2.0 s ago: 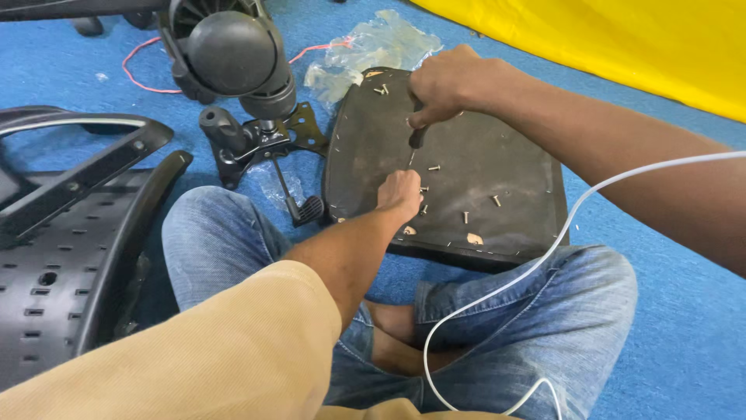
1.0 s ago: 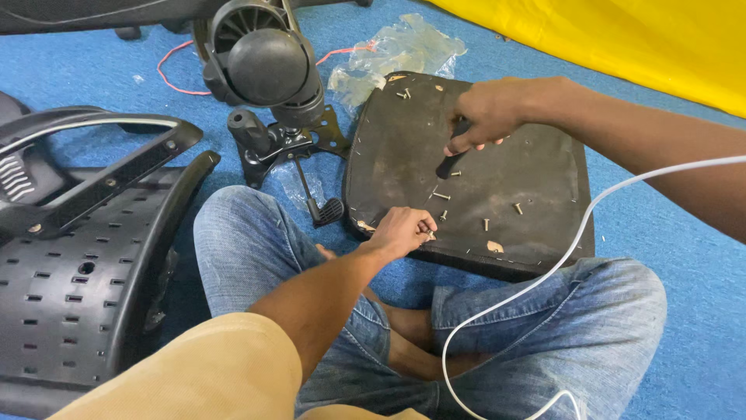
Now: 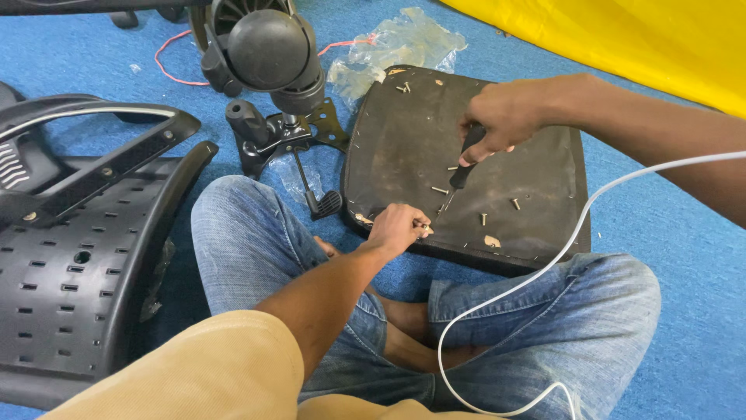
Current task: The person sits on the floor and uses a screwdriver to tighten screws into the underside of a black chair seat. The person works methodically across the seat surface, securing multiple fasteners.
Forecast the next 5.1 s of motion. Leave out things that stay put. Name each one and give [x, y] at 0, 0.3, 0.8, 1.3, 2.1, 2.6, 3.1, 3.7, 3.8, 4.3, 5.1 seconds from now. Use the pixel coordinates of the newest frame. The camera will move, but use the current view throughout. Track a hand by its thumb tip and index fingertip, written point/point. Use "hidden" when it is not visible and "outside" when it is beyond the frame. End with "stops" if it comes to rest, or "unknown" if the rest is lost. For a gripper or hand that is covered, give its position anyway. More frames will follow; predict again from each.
black-handled screwdriver: [460, 175] [448, 181] [448, 183] [450, 187] [440, 191] [448, 192] [444, 191] [449, 193] stops
right hand: [465, 168]/[479, 151] [457, 179]/[460, 156] [460, 183]/[463, 162] [463, 187]/[463, 165] [441, 195]/[455, 163] [451, 194]/[462, 170] [447, 191]/[459, 166] [457, 191]/[464, 171] [458, 192]/[464, 170] [450, 206]/[468, 155] [451, 201]/[471, 161]

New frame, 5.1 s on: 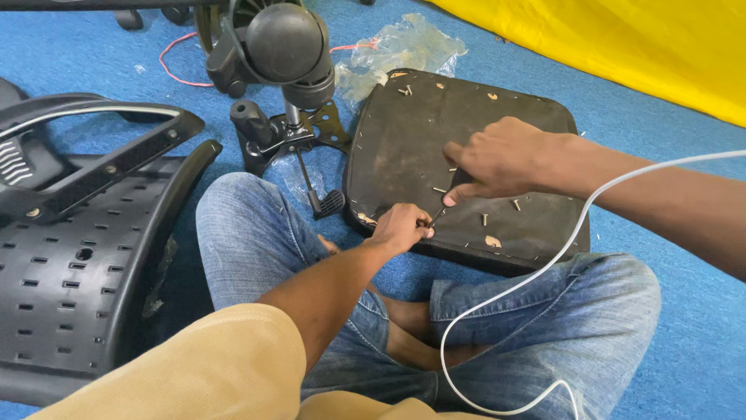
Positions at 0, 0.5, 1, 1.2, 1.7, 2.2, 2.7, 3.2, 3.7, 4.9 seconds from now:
right hand: [454, 202]/[473, 162] [455, 195]/[477, 168] [468, 206]/[447, 177] [449, 199]/[440, 180] [436, 208]/[444, 165] [443, 197]/[462, 167] [432, 194]/[463, 172] [434, 186]/[466, 167] [440, 189]/[465, 174] [432, 214]/[440, 169]

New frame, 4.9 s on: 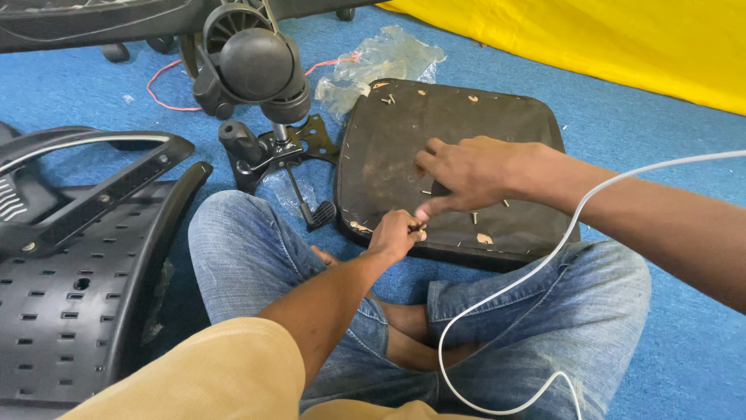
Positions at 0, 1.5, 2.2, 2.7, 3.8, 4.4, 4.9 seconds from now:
right hand: [419, 215]/[424, 171] [423, 201]/[433, 164] [449, 207]/[434, 182] [446, 206]/[428, 181] [452, 213]/[432, 188] [440, 205]/[430, 181] [446, 209]/[433, 185]

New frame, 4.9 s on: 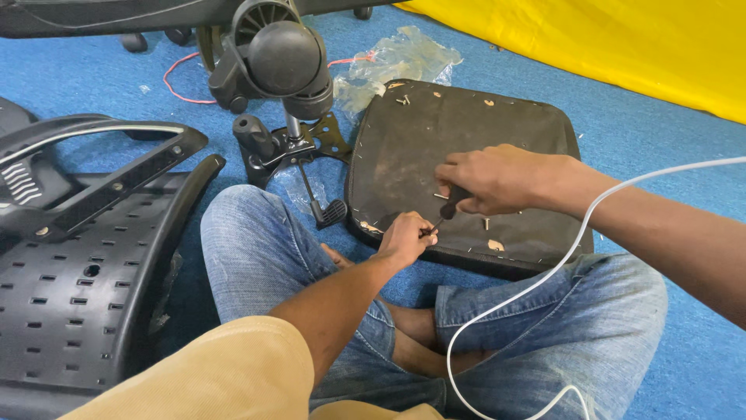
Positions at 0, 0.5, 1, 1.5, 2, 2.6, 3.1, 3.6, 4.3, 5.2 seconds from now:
right hand: [460, 214]/[447, 189] [466, 216]/[451, 188] [450, 225]/[439, 183] [446, 219]/[448, 182] [439, 207]/[459, 175] [443, 217]/[444, 169] [442, 200]/[492, 178] [462, 202]/[468, 171] [472, 214]/[455, 179] [438, 189]/[475, 182]

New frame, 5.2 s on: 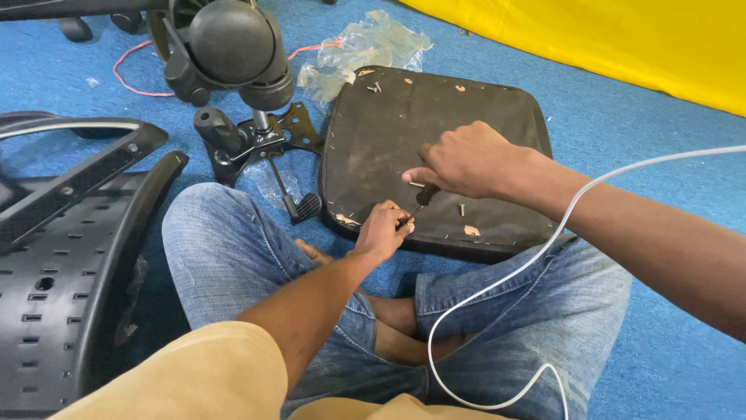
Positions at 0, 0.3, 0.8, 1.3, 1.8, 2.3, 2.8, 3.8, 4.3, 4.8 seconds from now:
right hand: [411, 179]/[447, 171] [438, 206]/[424, 179] [432, 199]/[428, 170] [423, 197]/[424, 170] [432, 205]/[425, 174] [442, 199]/[432, 171] [437, 202]/[431, 173] [435, 200]/[426, 161] [417, 181]/[449, 164] [401, 188]/[419, 153]

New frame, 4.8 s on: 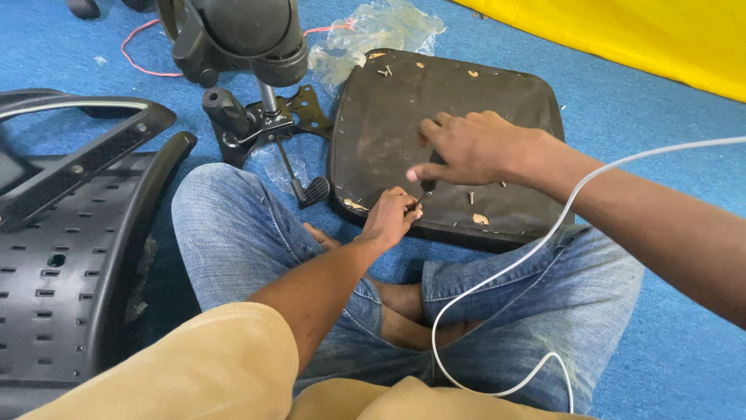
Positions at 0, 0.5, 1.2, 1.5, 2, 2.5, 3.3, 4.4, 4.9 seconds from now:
right hand: [411, 176]/[430, 140] [422, 160]/[454, 152] [446, 188]/[427, 155] [411, 173]/[439, 146] [417, 167]/[445, 150] [423, 168]/[448, 150] [441, 186]/[418, 160] [441, 186]/[431, 159] [431, 184]/[425, 162]

